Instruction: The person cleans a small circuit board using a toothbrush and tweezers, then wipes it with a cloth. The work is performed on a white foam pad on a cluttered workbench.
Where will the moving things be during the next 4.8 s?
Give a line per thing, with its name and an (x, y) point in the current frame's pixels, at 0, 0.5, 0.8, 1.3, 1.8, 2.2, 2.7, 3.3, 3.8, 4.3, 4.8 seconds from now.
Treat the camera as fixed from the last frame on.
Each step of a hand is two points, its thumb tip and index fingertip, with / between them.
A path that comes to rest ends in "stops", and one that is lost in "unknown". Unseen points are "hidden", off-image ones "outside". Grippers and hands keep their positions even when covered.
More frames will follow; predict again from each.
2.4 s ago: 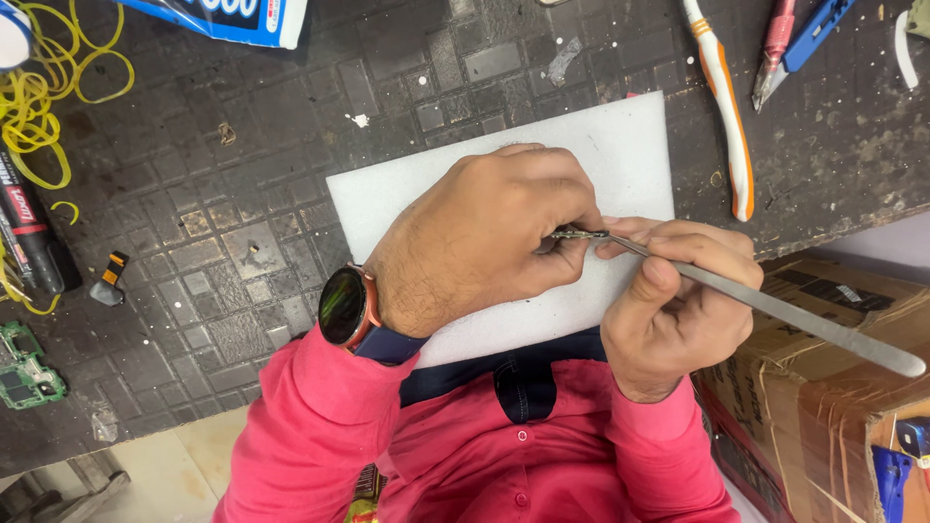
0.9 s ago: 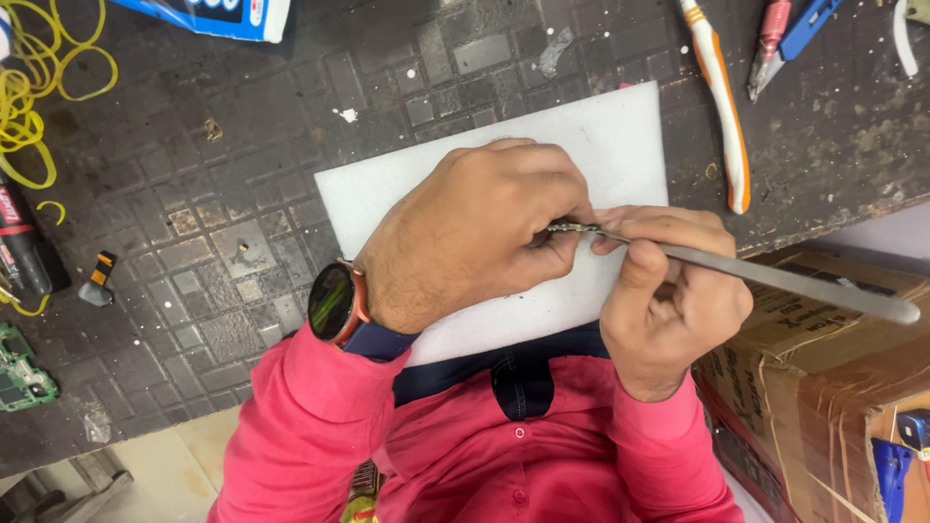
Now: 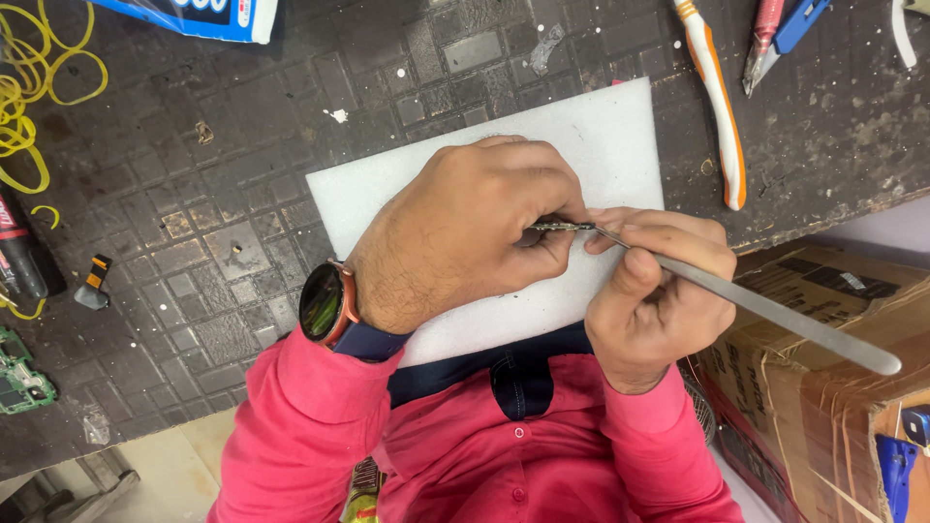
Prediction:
small black circuit board: (554, 225) (551, 225) (542, 215) (534, 207) (537, 232) (540, 205) (548, 214) (557, 205) (554, 216) (414, 213) (398, 227)
long metal tweezers: (748, 299) (779, 264) (783, 261) (775, 259) (763, 255) (762, 246) (765, 247) (765, 249) (767, 248) (759, 248) (753, 246)
left hand: (564, 242)/(565, 218) (563, 246)/(571, 225) (567, 240)/(576, 211) (563, 232)/(571, 203) (550, 253)/(564, 231) (553, 226)/(562, 155) (524, 147)/(581, 116) (498, 145)/(579, 98) (538, 166)/(590, 110) (335, 121)/(544, 133) (313, 209)/(516, 116)
right hand: (633, 245)/(649, 223) (654, 241)/(656, 224) (670, 248)/(666, 229) (661, 248)/(660, 228) (665, 237)/(656, 226) (668, 229)/(656, 223) (667, 231)/(658, 223) (666, 228)/(658, 225) (664, 225)/(658, 222) (663, 227)/(657, 221) (652, 226)/(652, 224)

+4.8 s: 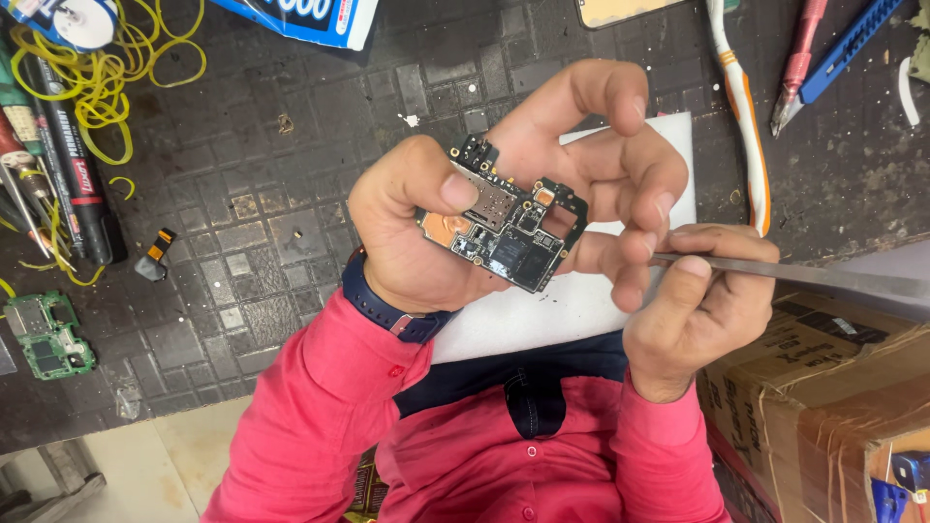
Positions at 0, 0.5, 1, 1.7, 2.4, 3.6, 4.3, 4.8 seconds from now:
small black circuit board: (503, 221) (551, 231) (614, 258) (592, 280) (594, 280) (605, 290) stops
long metal tweezers: (788, 272) (800, 266) (861, 293) outside outside stops
olive green cloth: (921, 58) (921, 58) (921, 58) (921, 58) outside (719, 261) (717, 236) (703, 233)
left hand: (456, 192)/(617, 132) (528, 210)/(618, 168) (610, 231)/(631, 193) (591, 265)/(584, 240) (600, 256)/(597, 225) (699, 285)/(714, 188) (650, 247)/(647, 241) (634, 248)/(624, 250)
right hand: (695, 248)/(690, 248) (708, 240)/(694, 238) (727, 250)/(716, 238) (913, 239)/(887, 202) outside (808, 229)/(757, 226) (699, 264)/(748, 303) (776, 365)/(824, 301)

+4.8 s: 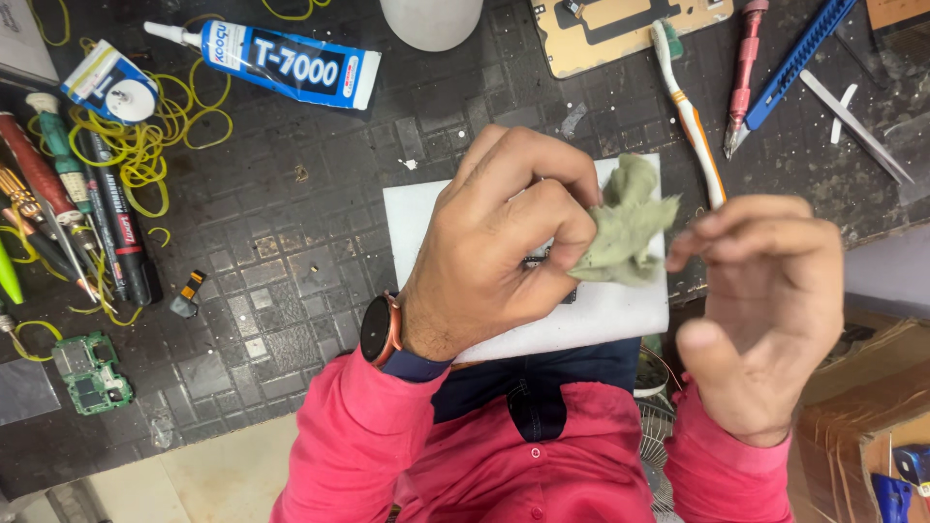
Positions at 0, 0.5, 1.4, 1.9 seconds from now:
olive green cloth: (625, 227) (631, 247) (622, 278) (697, 209)
left hand: (573, 242)/(558, 240) (586, 265)/(552, 249) (612, 281)/(601, 253) (610, 283)/(613, 211)
right hand: (678, 315)/(720, 270) (635, 288)/(651, 229) (622, 302)/(629, 243) (685, 240)/(720, 216)

